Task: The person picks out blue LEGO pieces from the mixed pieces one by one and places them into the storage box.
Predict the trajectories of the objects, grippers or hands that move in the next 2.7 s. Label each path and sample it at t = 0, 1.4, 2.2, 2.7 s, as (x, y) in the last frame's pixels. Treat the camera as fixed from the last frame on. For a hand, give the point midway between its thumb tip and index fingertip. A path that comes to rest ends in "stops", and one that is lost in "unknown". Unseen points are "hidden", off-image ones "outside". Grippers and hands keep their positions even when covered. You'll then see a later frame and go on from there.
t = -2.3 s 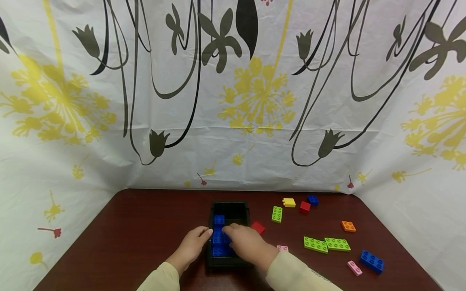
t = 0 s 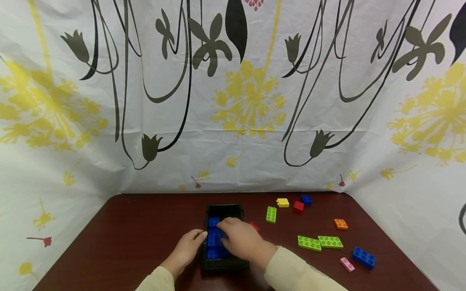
right hand: (224, 234) (273, 220) (305, 223) (328, 228)

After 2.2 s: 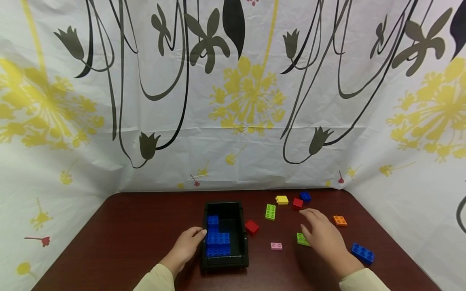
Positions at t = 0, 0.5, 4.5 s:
long blue LEGO brick: (363, 253) (363, 253) (330, 230)
right hand: (305, 220) (327, 226) (332, 231)

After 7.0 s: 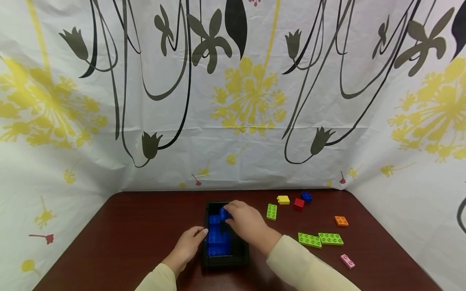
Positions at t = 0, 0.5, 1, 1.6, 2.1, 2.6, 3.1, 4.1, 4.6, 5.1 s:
long blue LEGO brick: (226, 214) (224, 216) (224, 220) (223, 224) (222, 228) stops
right hand: (229, 216) (228, 217) (229, 222) (228, 227) stops

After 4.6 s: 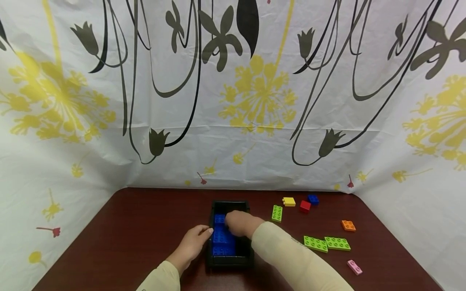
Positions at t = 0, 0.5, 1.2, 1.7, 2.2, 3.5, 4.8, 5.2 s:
right hand: (233, 230) (232, 229) (236, 214) (250, 203) (274, 195) (311, 196) (316, 198) (317, 200)

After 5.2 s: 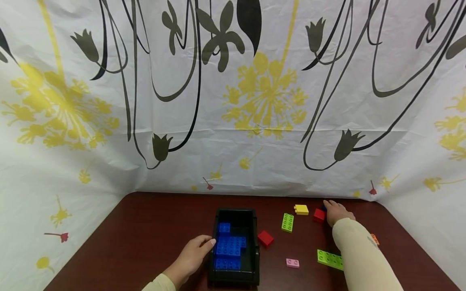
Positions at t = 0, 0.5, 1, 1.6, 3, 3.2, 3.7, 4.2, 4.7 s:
small square blue LEGO brick: hidden hidden hidden (329, 209) (270, 215) (264, 216) (249, 220) (238, 223) (233, 227)

